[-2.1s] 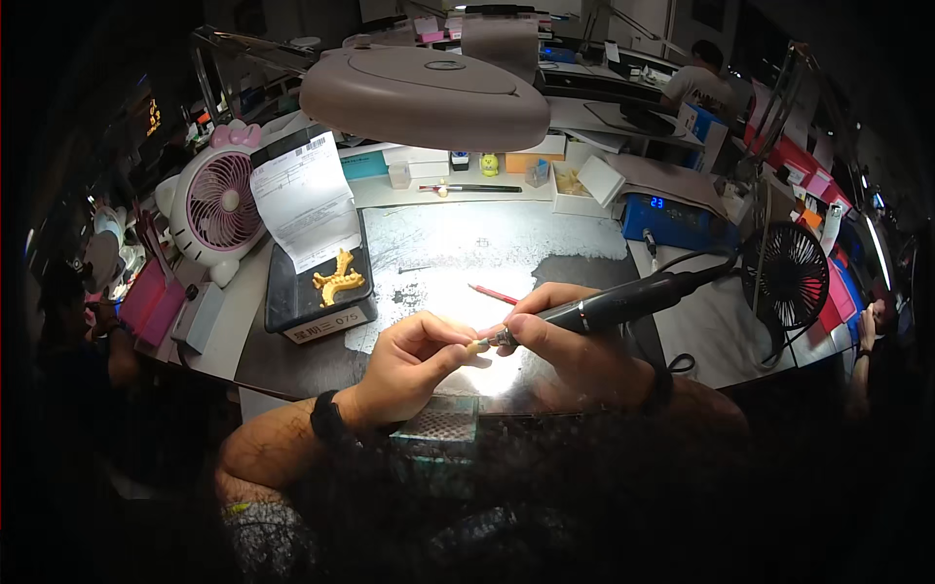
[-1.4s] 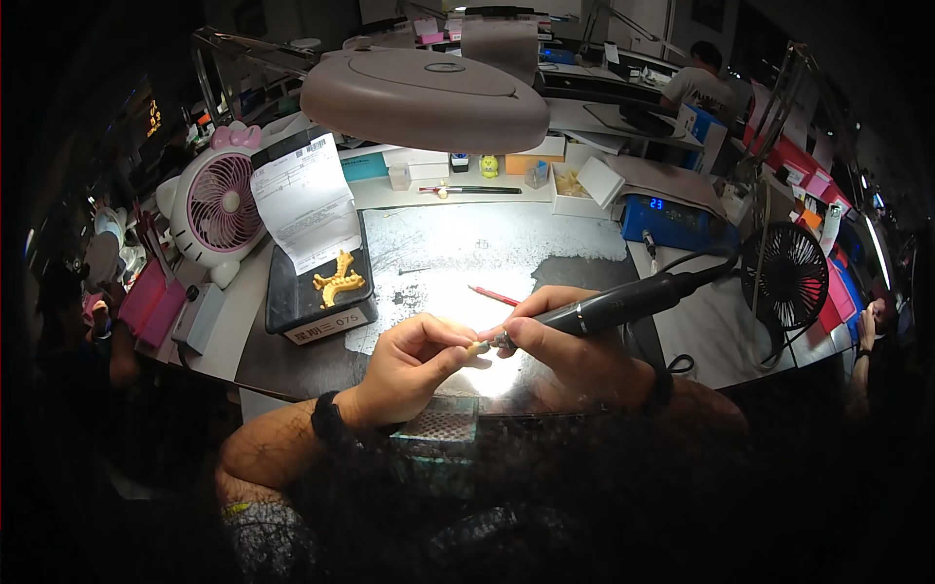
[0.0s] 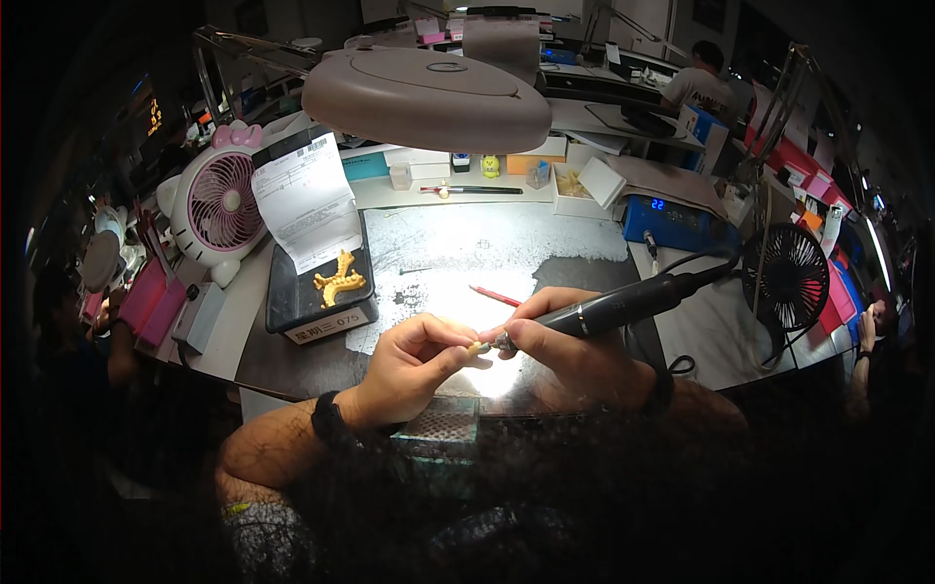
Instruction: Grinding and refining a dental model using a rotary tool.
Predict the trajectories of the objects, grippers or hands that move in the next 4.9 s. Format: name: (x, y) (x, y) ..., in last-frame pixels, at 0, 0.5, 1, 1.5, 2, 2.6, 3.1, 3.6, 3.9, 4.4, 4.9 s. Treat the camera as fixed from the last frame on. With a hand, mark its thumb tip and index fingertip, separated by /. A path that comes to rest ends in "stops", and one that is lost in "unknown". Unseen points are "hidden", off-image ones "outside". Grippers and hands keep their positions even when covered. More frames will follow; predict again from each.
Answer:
black rotary handpiece: (603, 310) (602, 313) (602, 313) (600, 314) (600, 314) (600, 313) (602, 313) (599, 315) (602, 319) (556, 352) (562, 351)
right hand: (512, 332)/(507, 331) (514, 329)/(507, 329) (512, 331)/(505, 329) (510, 333)/(505, 330) (509, 332)/(504, 331) (510, 332)/(505, 332) (511, 332)/(505, 333) (509, 334)/(504, 334) (512, 325)/(505, 311) (480, 360)/(473, 322) (486, 357)/(476, 318)

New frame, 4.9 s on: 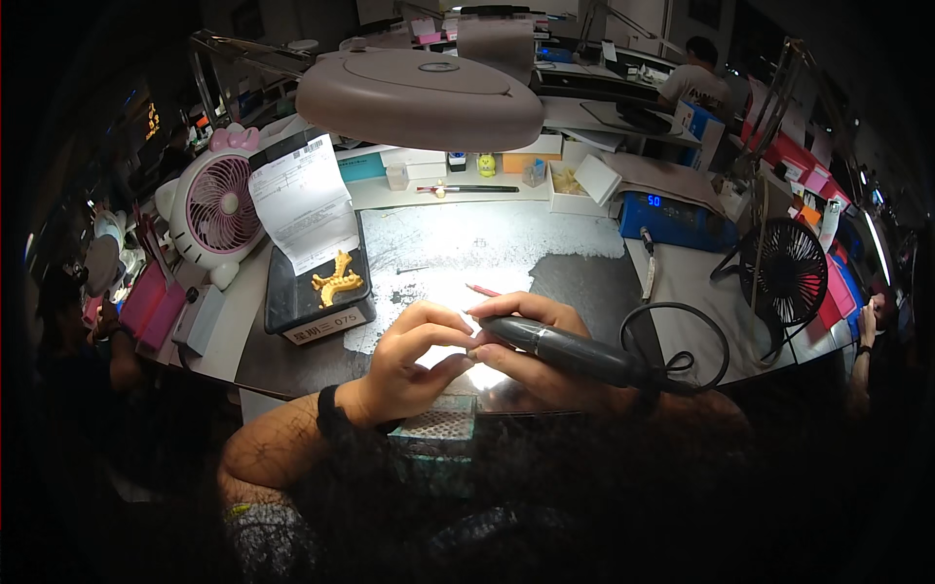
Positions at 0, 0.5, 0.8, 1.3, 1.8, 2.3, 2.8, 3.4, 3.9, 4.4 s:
black rotary handpiece: (558, 347) (557, 350) (555, 354) (554, 357) (552, 361) (551, 362) stops

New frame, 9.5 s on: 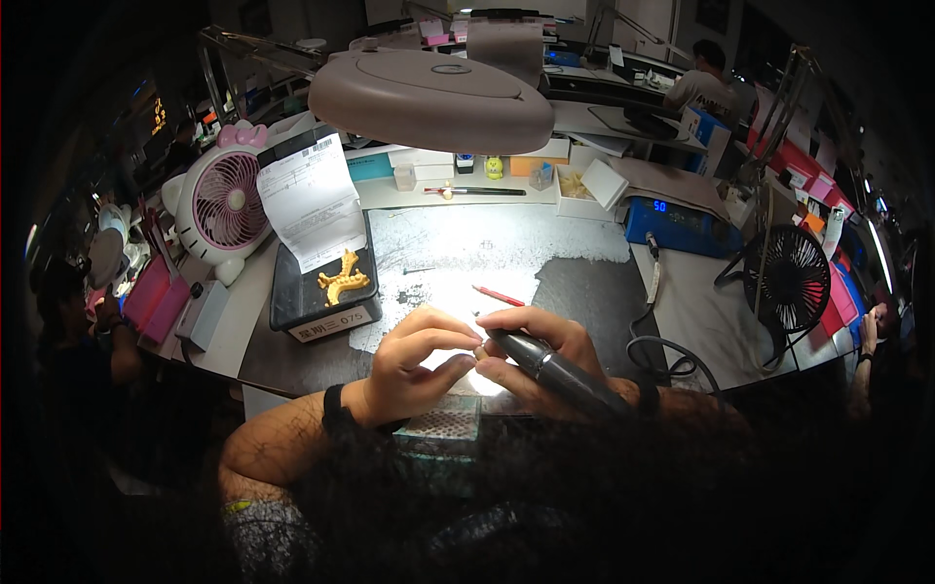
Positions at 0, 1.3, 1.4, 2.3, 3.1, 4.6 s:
black rotary handpiece: (555, 369) (551, 356) (551, 356) (555, 350) (553, 356) (551, 359)
right hand: (484, 369)/(482, 326) (491, 353)/(493, 308) (492, 352)/(494, 308) (493, 349)/(493, 298) (493, 355)/(489, 305) (500, 346)/(487, 310)

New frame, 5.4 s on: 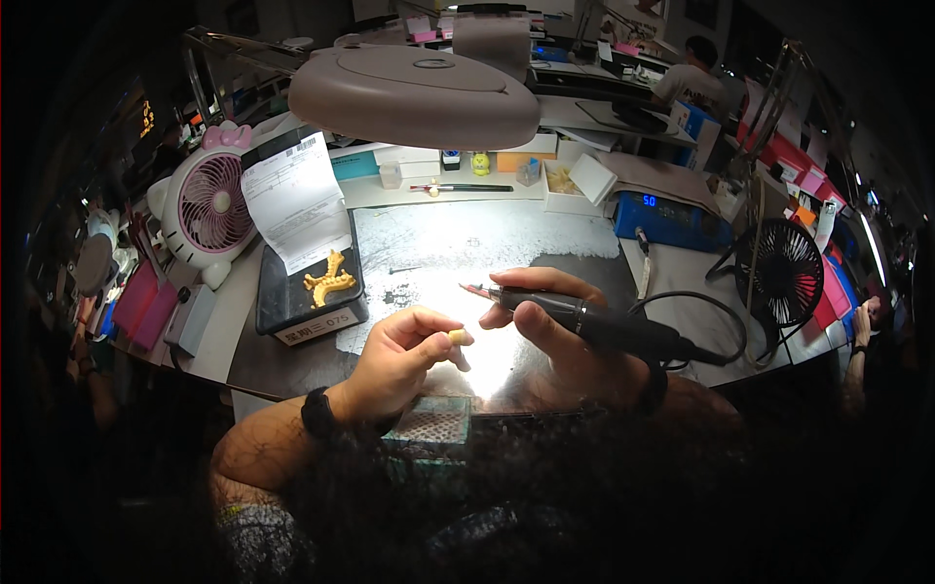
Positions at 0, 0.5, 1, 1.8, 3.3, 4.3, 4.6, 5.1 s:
right hand: (511, 317)/(494, 281) (503, 330)/(489, 314) (505, 321)/(493, 317) (504, 327)/(499, 323) stops

